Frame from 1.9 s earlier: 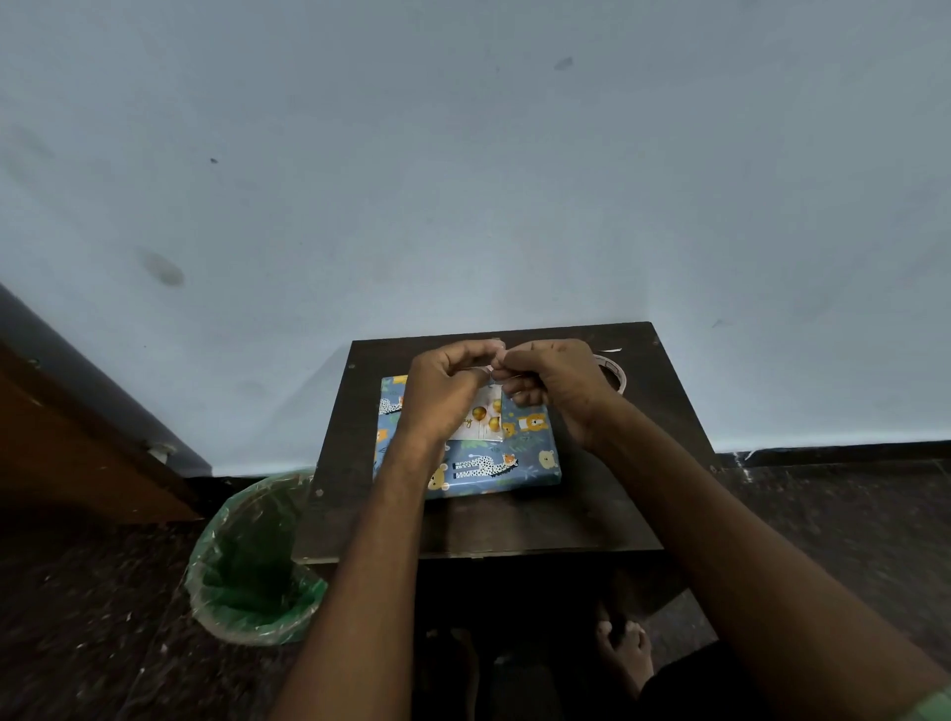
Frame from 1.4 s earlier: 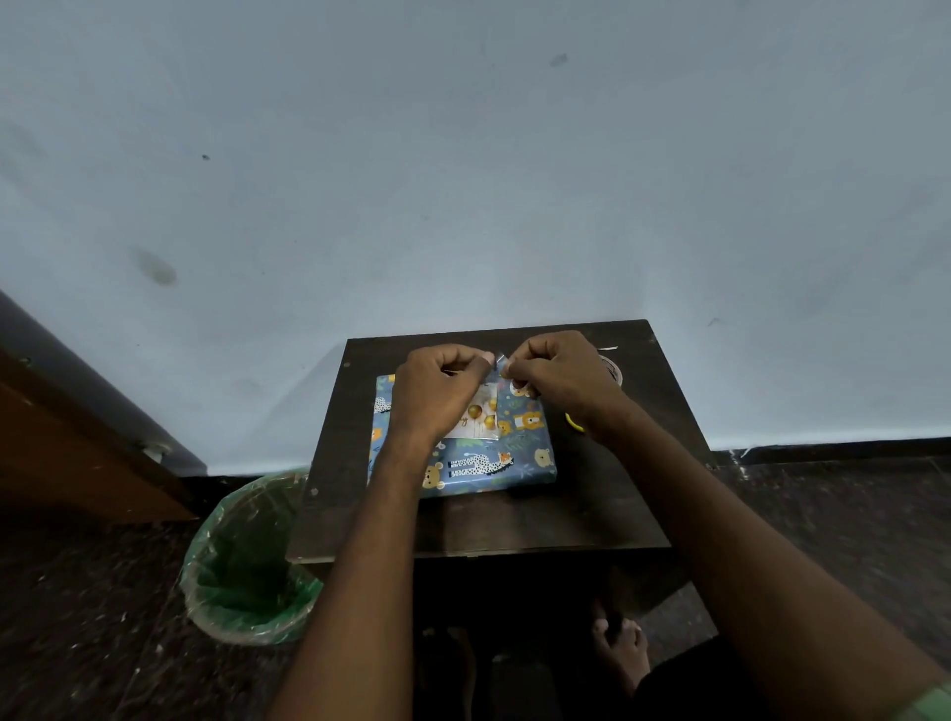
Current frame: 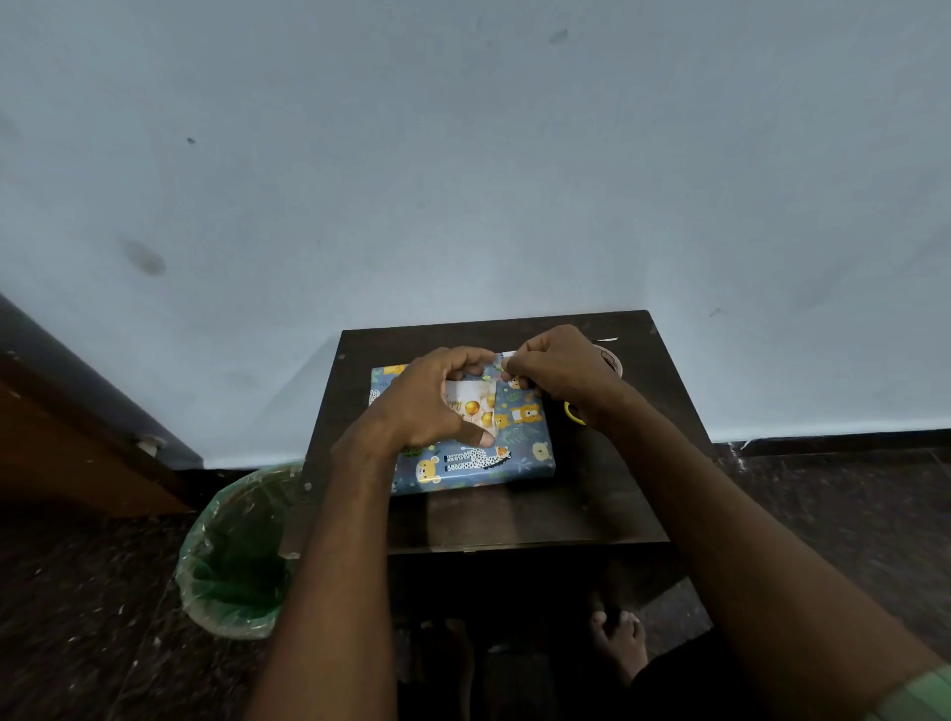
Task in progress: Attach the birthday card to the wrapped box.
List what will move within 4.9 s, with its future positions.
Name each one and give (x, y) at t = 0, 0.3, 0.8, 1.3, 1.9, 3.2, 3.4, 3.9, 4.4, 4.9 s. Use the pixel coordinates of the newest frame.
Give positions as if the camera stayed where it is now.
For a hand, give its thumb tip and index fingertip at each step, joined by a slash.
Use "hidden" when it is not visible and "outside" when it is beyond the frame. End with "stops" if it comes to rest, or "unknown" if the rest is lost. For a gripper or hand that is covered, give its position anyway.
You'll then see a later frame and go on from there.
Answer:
roll of clear tape: (608, 361) (608, 361) (608, 361) (608, 361) (608, 361) (569, 341) (566, 338) (575, 337) (586, 314) (554, 309)
yellow-handled scissors: (574, 410) (574, 410) (574, 410) (574, 410) (574, 410) (574, 410) (574, 410) (569, 354) (577, 371) (578, 402)
white birthday card: (468, 404) (469, 402) (489, 415) stops
left hand: (489, 446)/(493, 358) (496, 433)/(493, 357) (483, 362)/(485, 369) (477, 360)/(481, 368) (488, 362)/(456, 345) (529, 348)/(545, 331) (554, 358)/(537, 326) (576, 360)/(553, 339) (565, 372)/(569, 363) (526, 324)/(536, 328)
right hand: (512, 369)/(515, 382) (514, 370)/(515, 383) (505, 375)/(514, 392) (499, 372)/(516, 386) (498, 380)/(518, 385) (581, 354)/(578, 359) (577, 353)/(572, 358) (581, 340)/(576, 354) (592, 320)/(585, 330) (548, 334)/(554, 333)

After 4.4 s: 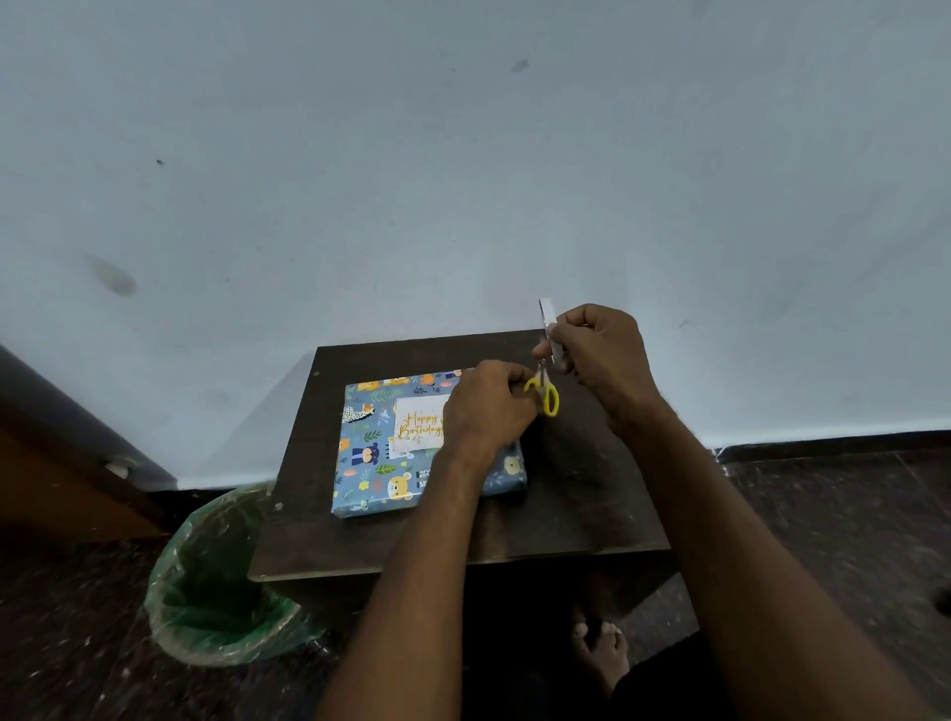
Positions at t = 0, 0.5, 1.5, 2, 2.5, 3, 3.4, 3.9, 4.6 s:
roll of clear tape: (553, 330) (522, 326) (511, 372) (512, 372) (481, 377) (502, 375) (492, 380) (508, 372) (512, 389)
yellow-handled scissors: (542, 387) (546, 414) stops
left hand: (537, 386)/(541, 376) (497, 339)/(507, 343) (484, 335)/(485, 323) (489, 337)/(491, 334) (477, 326)/(479, 327) (487, 339)/(489, 338) (482, 341)/(480, 337) (480, 329)/(478, 331) (509, 351)/(502, 331)
right hand: (560, 335)/(553, 345) (519, 349)/(524, 348) (505, 336)/(498, 341) (507, 329)/(501, 334) (505, 353)/(486, 343) (510, 336)/(494, 339) (502, 342)/(492, 349) (499, 354)/(487, 354) (541, 376)/(535, 373)

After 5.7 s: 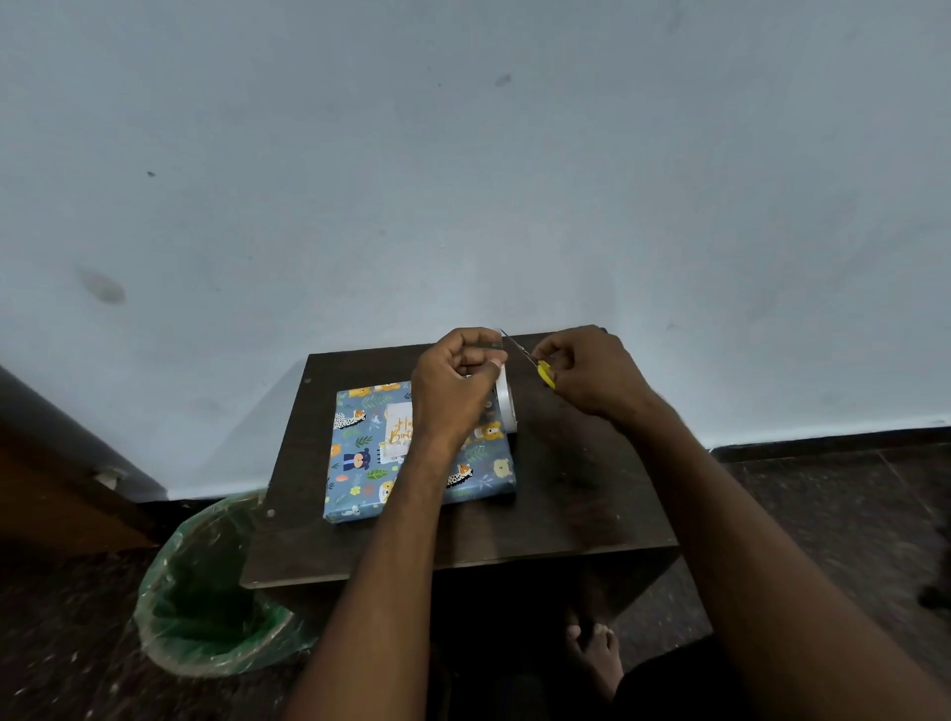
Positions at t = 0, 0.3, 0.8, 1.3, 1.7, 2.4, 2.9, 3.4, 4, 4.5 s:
roll of clear tape: (505, 397) (504, 396) (505, 397) (507, 401) (509, 400) (508, 399) (513, 396) (514, 377) (519, 411) (553, 395)
yellow-handled scissors: (538, 366) (542, 380) (548, 375) (544, 373) (542, 365) (549, 410) stops
small piece of clear tape: hidden hidden hidden hidden (500, 337) (485, 318) (487, 306) (457, 324) (442, 381) (451, 421)
left hand: (492, 365)/(497, 341) (488, 364)/(491, 340) (492, 361)/(493, 340) (500, 364)/(505, 343) (497, 363)/(499, 334) (502, 362)/(485, 324) (511, 347)/(485, 312) (494, 355)/(460, 326) (414, 395)/(436, 378) (426, 430)/(444, 430)
right hand: (554, 369)/(534, 364) (556, 385)/(543, 377) (564, 387)/(546, 369) (558, 385)/(540, 366) (558, 376)/(541, 362) (566, 405)/(554, 394) (529, 363)/(510, 361) (532, 354)/(517, 352) (526, 387)/(507, 381) (463, 415)/(448, 410)

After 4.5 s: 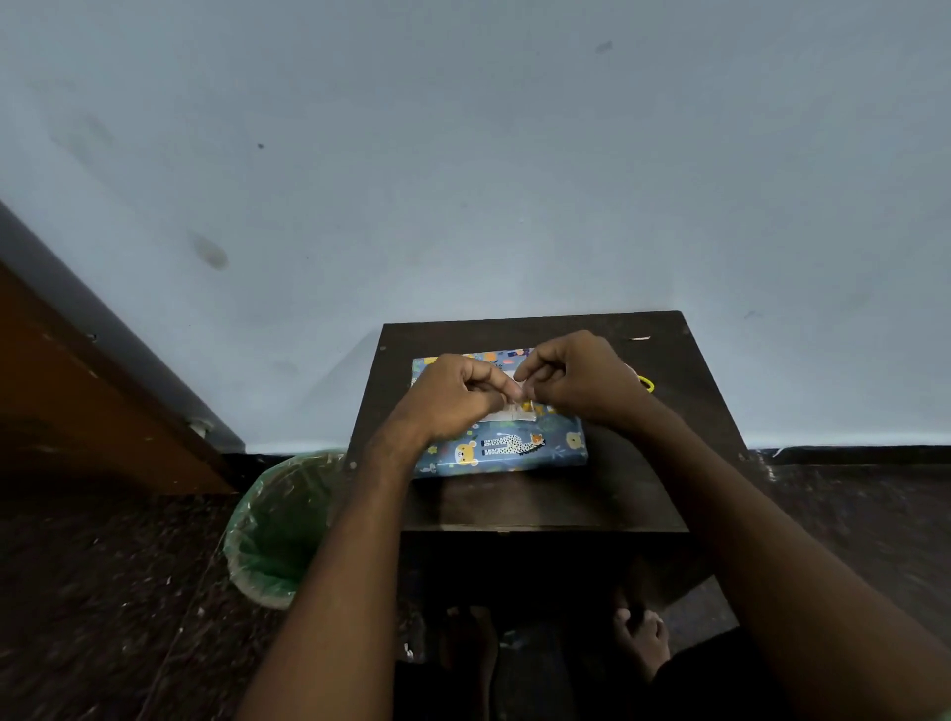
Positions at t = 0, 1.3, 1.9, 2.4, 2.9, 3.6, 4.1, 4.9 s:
roll of clear tape: (630, 372) (630, 372) (630, 372) (630, 372) (614, 377) (592, 384) (601, 346) (574, 319)
small piece of clear tape: (523, 392) (532, 415) (533, 418) (527, 421) hidden hidden hidden hidden
left hand: (499, 399)/(517, 399) (529, 427)/(520, 429) (519, 421)/(494, 427) (517, 427)/(496, 422) (523, 376)/(518, 385) (553, 352)/(562, 352) (555, 351)/(560, 335) (548, 321)/(544, 322)
right hand: (535, 388)/(521, 382) (542, 405)/(549, 411) (548, 399)/(552, 407) (550, 411)/(540, 391) (539, 414)/(549, 390) (592, 398)/(601, 402) (609, 353)/(611, 362) (572, 348)/(578, 349)

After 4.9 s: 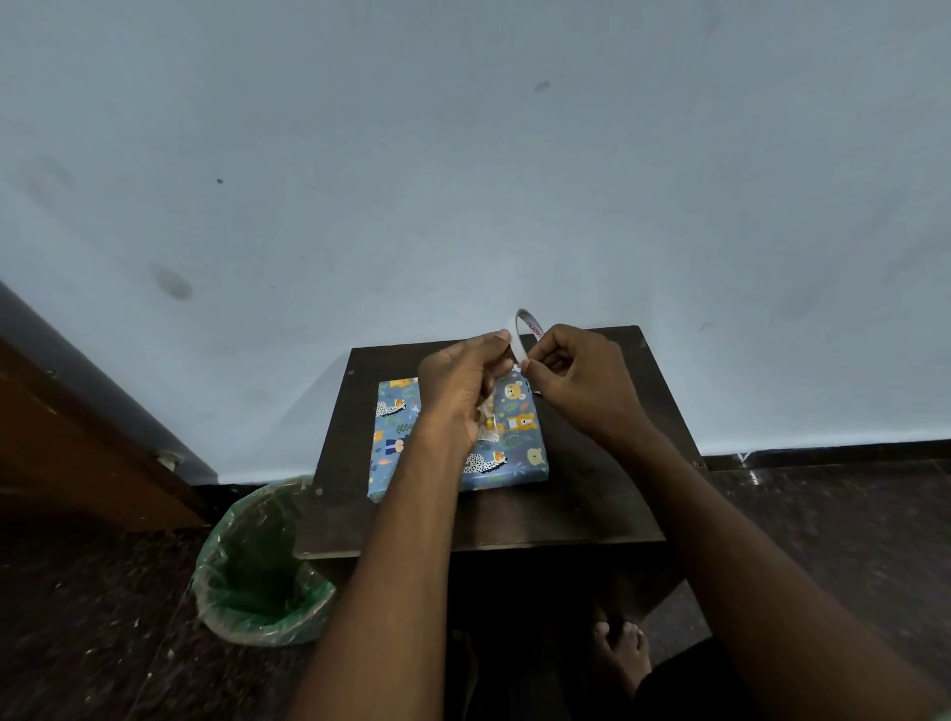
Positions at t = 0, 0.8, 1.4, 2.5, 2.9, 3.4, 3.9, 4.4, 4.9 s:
roll of clear tape: (528, 339) (550, 370) (535, 383) (544, 396) (547, 396) (542, 396) stops
yellow-handled scissors: hidden hidden hidden (578, 403) (579, 402) (591, 364) (589, 371) (584, 364) (594, 368)
small piece of clear tape: hidden hidden hidden hidden hidden hidden hidden (549, 341) (510, 316)
left hand: (506, 342)/(502, 343) (526, 334)/(513, 306) (518, 334)/(515, 331) (536, 362)/(544, 334) (531, 370)/(543, 338) (523, 373)/(537, 337) (525, 375)/(536, 336) (532, 380)/(549, 340) (531, 368)/(510, 318)
right hand: (530, 366)/(535, 368) (535, 332)/(532, 344) (522, 365)/(515, 357) (598, 400)/(579, 391) (599, 400)/(589, 387) (608, 375)/(585, 361) (599, 393)/(582, 364) (589, 381)/(574, 358) (603, 388)/(589, 363)

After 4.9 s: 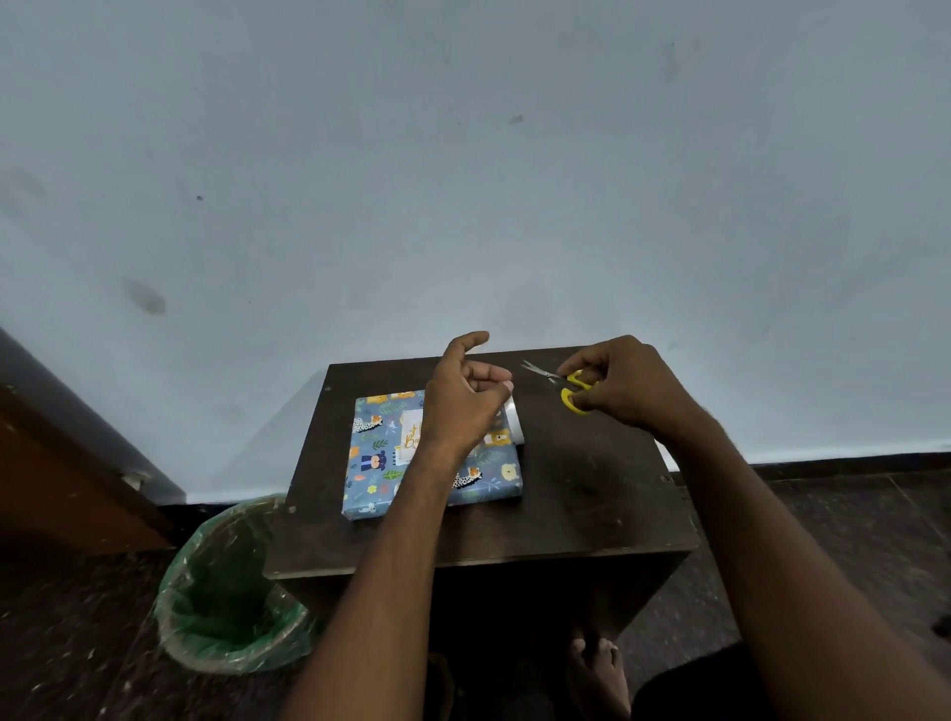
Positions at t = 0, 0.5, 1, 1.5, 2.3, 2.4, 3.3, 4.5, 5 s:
roll of clear tape: (513, 416) (523, 410) (526, 400) (532, 411) (543, 427) stops
yellow-handled scissors: (566, 385) (553, 429) stops
small piece of clear tape: (486, 334) (496, 332) (462, 358) (439, 360) (407, 404) (405, 403) (406, 405) (405, 410) (405, 413)
left hand: (506, 385)/(486, 336) (513, 378)/(496, 332) (507, 374)/(470, 357) (473, 400)/(445, 359) (387, 428)/(402, 412) (388, 426)/(401, 411) (397, 408)/(396, 408) (394, 414)/(373, 427) (389, 412)/(381, 415)
right hand: (575, 404)/(562, 381) (553, 406)/(551, 394) (534, 376)/(524, 373) (535, 385)/(518, 383) (424, 404)/(409, 406) (414, 396)/(405, 399) (416, 389)/(409, 396) (419, 406)/(410, 410) (423, 397)/(420, 387)

